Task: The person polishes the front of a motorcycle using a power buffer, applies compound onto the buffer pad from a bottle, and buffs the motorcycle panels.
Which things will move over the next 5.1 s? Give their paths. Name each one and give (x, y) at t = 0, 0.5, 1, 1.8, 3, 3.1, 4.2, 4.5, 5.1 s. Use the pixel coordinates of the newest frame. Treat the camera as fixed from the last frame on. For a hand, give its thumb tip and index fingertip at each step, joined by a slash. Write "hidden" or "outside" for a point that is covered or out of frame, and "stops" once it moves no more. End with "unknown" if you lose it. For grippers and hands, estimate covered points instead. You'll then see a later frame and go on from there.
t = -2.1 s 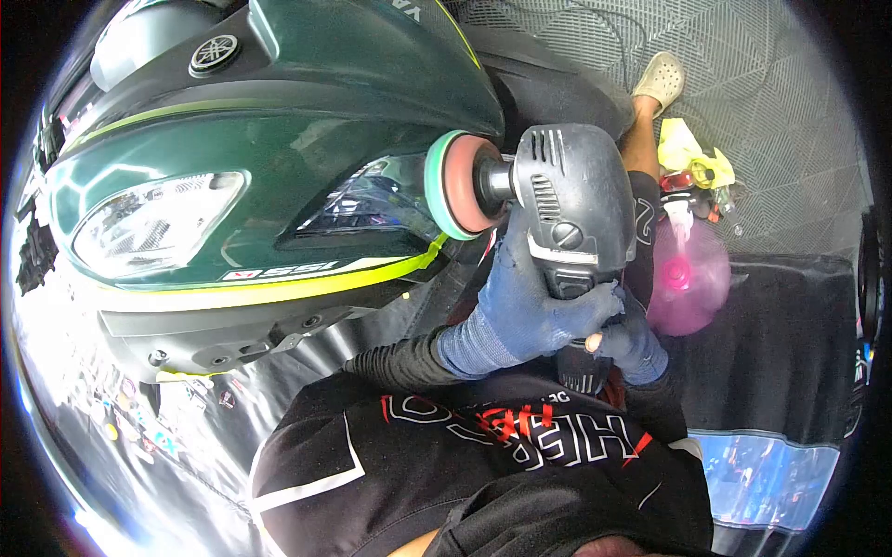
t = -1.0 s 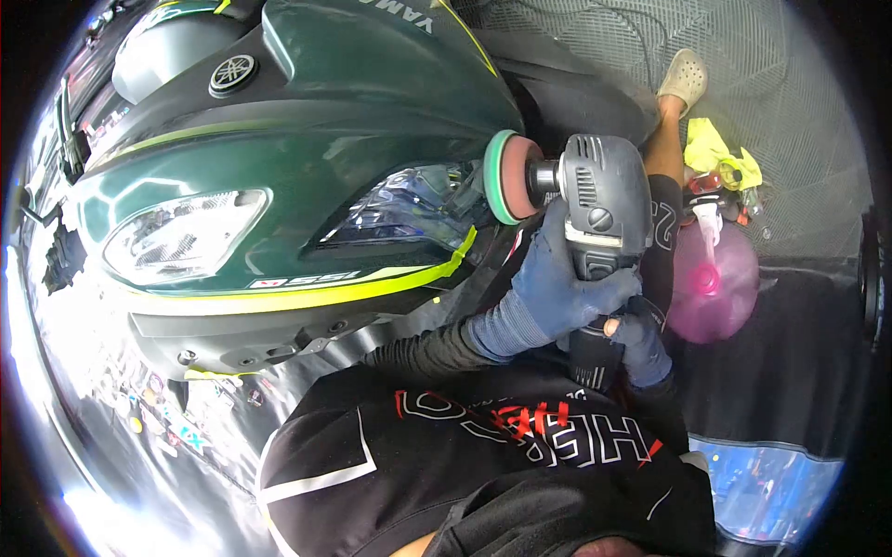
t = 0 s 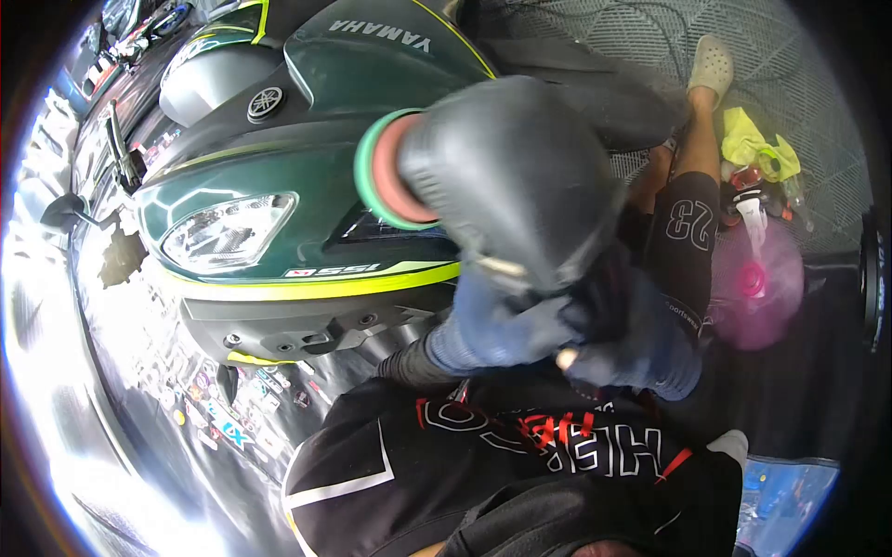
black power buffer with green pad: (513, 195) (599, 202) (594, 212) (550, 213) (369, 500) (356, 496) (629, 21) outside (131, 392)
left hand: (590, 312)/(578, 240) (620, 271)/(606, 194) (613, 283)/(599, 206) (598, 321)/(577, 222) (418, 540)/(350, 485) (403, 531)/(335, 487) (640, 35)/(626, 1) outside (197, 543)/(115, 352)
right hand: (575, 353)/(560, 245) (596, 307)/(587, 266) (587, 320)/(572, 277) (591, 361)/(575, 269) (576, 269)/(546, 228) (377, 350)/(319, 311) outside outside unknown

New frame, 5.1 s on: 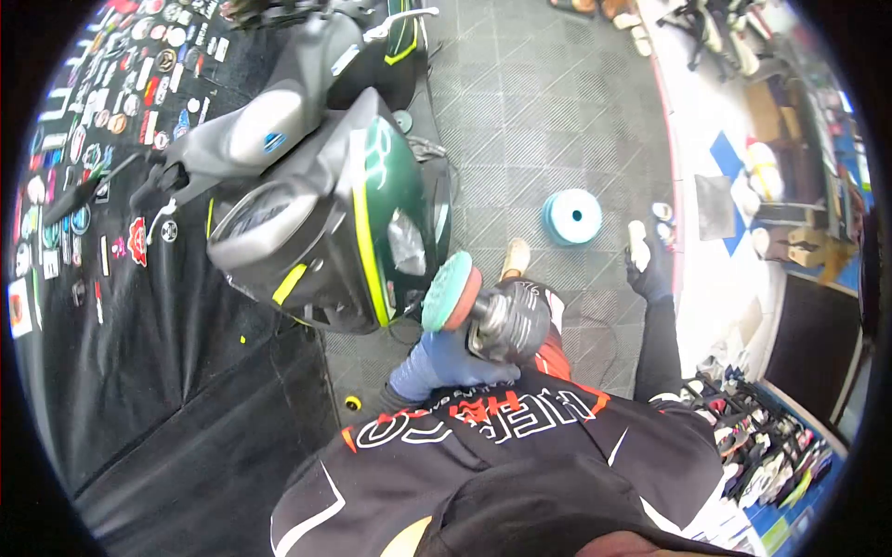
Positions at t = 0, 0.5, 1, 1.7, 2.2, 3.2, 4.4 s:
black power buffer with green pad: (499, 317) (487, 451) (545, 461) (530, 462) (537, 464) (543, 458) (534, 340)
cream compound squeeze bottle: (638, 244) (717, 365) (694, 466) (658, 501) (632, 444) (614, 356) (521, 252)
left hand: (508, 375)/(501, 301) (486, 490)/(486, 430) (540, 496)/(532, 445) (521, 490)/(514, 449) (527, 486)/(513, 446) (529, 487)/(521, 441) (543, 354)/(522, 350)
right hand: (641, 242)/(629, 242) (722, 423)/(718, 373) outside/(658, 479) outside/(605, 511) (543, 530)/(559, 477) (573, 464)/(585, 422) (513, 257)/(515, 265)

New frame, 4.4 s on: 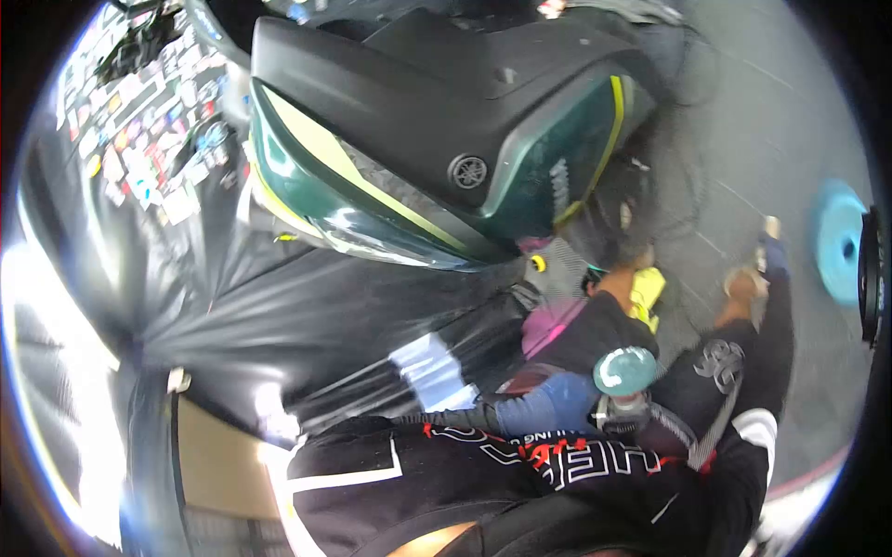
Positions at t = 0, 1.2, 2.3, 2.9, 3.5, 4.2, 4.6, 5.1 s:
black power buffer with green pad: (623, 401) (584, 318) (525, 282) (527, 264) (489, 224) (489, 201) (526, 252) (455, 156)
cream compound squeeze bottle: (772, 228) (784, 162) stops
left hand: (598, 430)/(603, 395) (563, 372)/(568, 303) (539, 343)/(543, 294) (528, 338)/(548, 279) (463, 369)/(470, 204) (476, 345)/(483, 200) (499, 371)/(501, 226) (479, 302)/(460, 180)
right hand: (763, 224)/(760, 238) (539, 397)/(560, 348) (522, 397)/(526, 349) (525, 378)/(541, 337) (503, 336)/(527, 272) (496, 332)/(499, 263) (513, 357)/(536, 304) (470, 333)/(495, 255)

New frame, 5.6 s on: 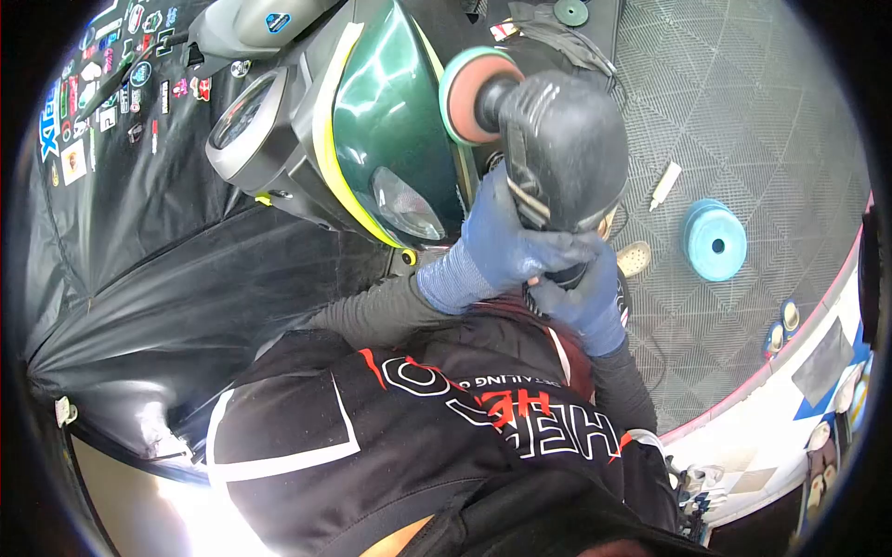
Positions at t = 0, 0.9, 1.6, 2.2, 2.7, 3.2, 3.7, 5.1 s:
black power buffer with green pad: (559, 153) (561, 122) (566, 102) (548, 27) (562, 176) (562, 145) (541, 232) (560, 154)
left hand: (585, 250)/(548, 153) (604, 214)/(576, 157) (623, 202)/(582, 125) (616, 93)/(579, 65) (601, 264)/(569, 180) (581, 218)/(562, 172) (539, 302)/(537, 241) (572, 239)/(577, 206)
right hand: (533, 275)/(550, 224) (546, 258)/(558, 201) (576, 265)/(589, 200) (580, 202)/(596, 138) (547, 295)/(562, 253) (527, 274)/(547, 217) (497, 314)/(513, 286) (510, 272)/(534, 230)

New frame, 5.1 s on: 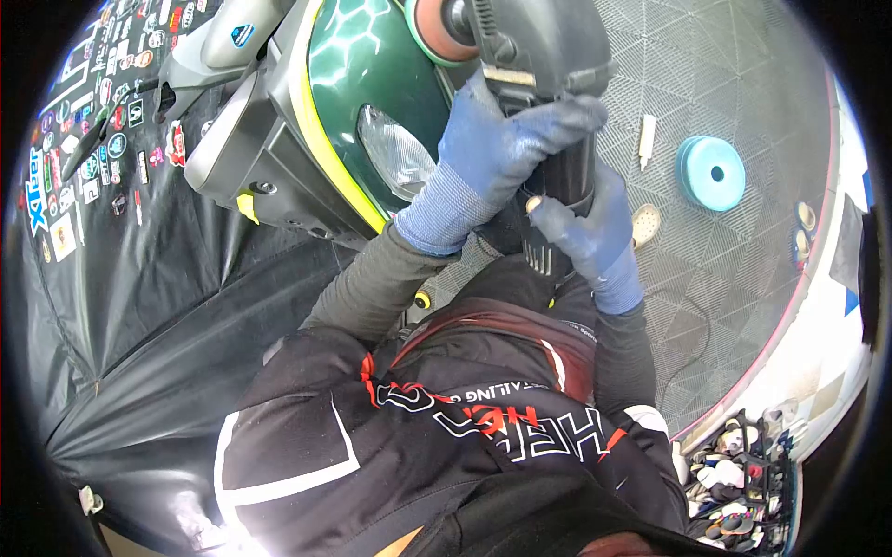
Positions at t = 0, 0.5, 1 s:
black power buffer with green pad: (541, 49) (553, 188) (555, 168)
left hand: (588, 107)/(577, 88) (573, 249)/(563, 204) (582, 242)/(565, 183)
right hand: (537, 199)/(544, 158) (519, 290)/(533, 247) (522, 273)/(533, 232)

